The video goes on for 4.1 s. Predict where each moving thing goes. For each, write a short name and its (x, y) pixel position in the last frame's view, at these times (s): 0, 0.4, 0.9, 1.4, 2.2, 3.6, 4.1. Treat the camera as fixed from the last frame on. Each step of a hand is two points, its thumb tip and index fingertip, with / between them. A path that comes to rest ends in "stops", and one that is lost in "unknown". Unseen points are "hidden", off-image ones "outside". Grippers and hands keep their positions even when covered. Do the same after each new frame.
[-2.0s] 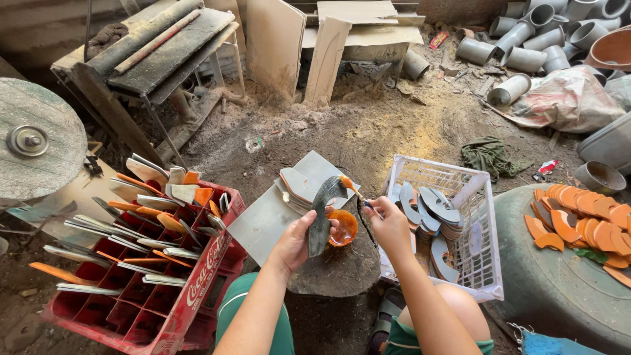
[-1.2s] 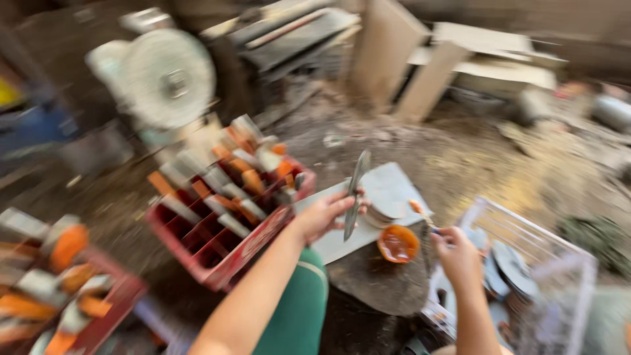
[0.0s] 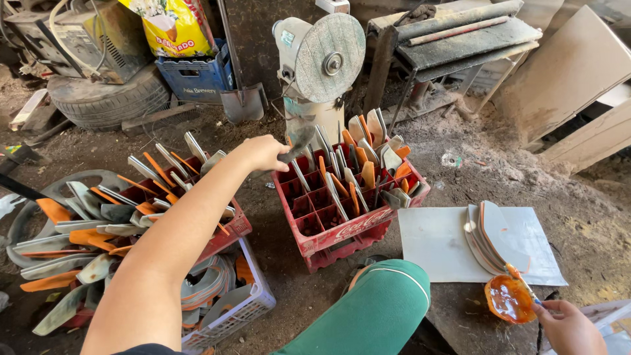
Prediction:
dark grey curved plastic piece: (301, 140) (307, 141) (305, 154) (310, 169) (306, 181) (308, 146) hidden
small blue-handled glue brush: (530, 292) (529, 296) (529, 299) (527, 309) (537, 314) (537, 308) (537, 309)
left hand: (285, 173)/(289, 151) (284, 166)/(291, 151) (278, 170)/(310, 131) (286, 163)/(316, 141) (298, 174)/(323, 155) (309, 180)/(332, 151) (309, 168)/(333, 145)
right hand: (531, 302)/(546, 307) (532, 308)/(547, 312) (533, 312)/(548, 318) (530, 321)/(544, 325) (544, 330)/(556, 333) stops

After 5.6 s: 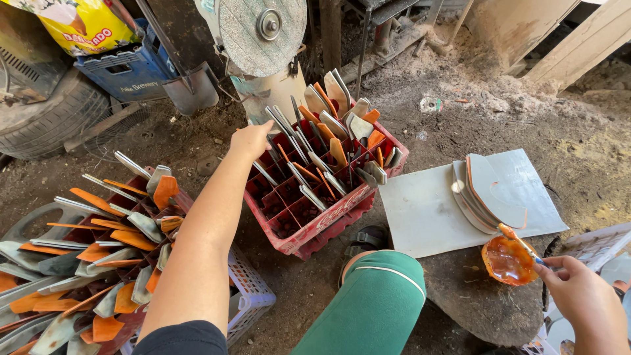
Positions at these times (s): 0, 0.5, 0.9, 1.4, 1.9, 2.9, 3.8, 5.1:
dark grey curved plastic piece: (270, 148) (267, 145) (268, 143) (261, 134) (261, 134) (257, 129) (264, 134) (264, 137)
left hand: (263, 139)/(272, 122) (262, 141)/(260, 117) (264, 137)/(259, 114) (288, 160)/(275, 149) (290, 158)/(274, 149) (269, 141)/(258, 128) (260, 139)/(263, 124) (291, 178)/(283, 164)

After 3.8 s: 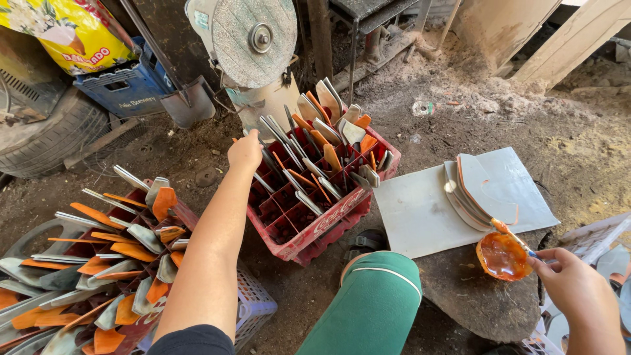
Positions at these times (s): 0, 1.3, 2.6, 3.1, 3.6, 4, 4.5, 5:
small blue-handled glue brush: (525, 247) (528, 249) (524, 246) (527, 247) (530, 248) (544, 248) (525, 268) (512, 259)
left hand: (253, 145)/(255, 131) (284, 182)/(277, 169) (259, 156)/(245, 140) (266, 154)/(247, 126) (261, 151)/(247, 128) (275, 125)/(263, 96) (478, 186)/(479, 169) (466, 180)/(467, 170)
right hand: (533, 263)/(545, 257) (533, 262)/(545, 259) (531, 260)/(544, 256) (532, 260)/(545, 256) (534, 262)/(546, 259) (543, 262)/(554, 257) (513, 275)/(528, 268) (490, 215)/(499, 206)

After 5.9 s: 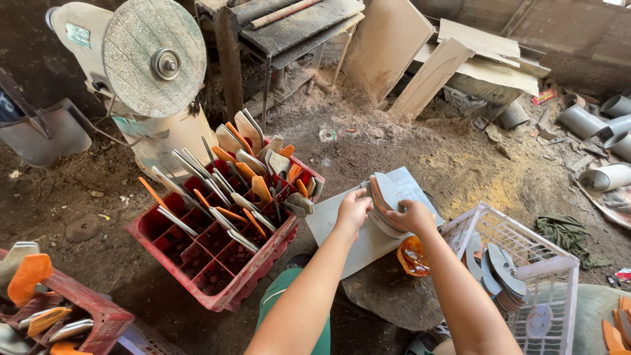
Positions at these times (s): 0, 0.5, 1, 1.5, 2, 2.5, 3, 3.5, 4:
small set of grey and orange curved plastic pieces: hidden (390, 193) (391, 187) (370, 222) (376, 205) (358, 225) (357, 212) (342, 217) (366, 220)
left hand: (369, 200)/(365, 190) (374, 200)/(371, 191) (374, 200)/(370, 191) (358, 199)/(350, 190) (351, 198)/(342, 194) (342, 197)/(337, 196) (350, 201)/(349, 206) (336, 199)/(341, 201) (351, 196)/(359, 195)
right hand: (386, 216)/(402, 206) (389, 215)/(402, 207) (394, 204)/(403, 200) (366, 229)/(364, 232) (378, 214)/(374, 220) (358, 235)/(355, 246) (367, 227)/(360, 227) (356, 240)/(363, 230) (393, 235)/(393, 220)

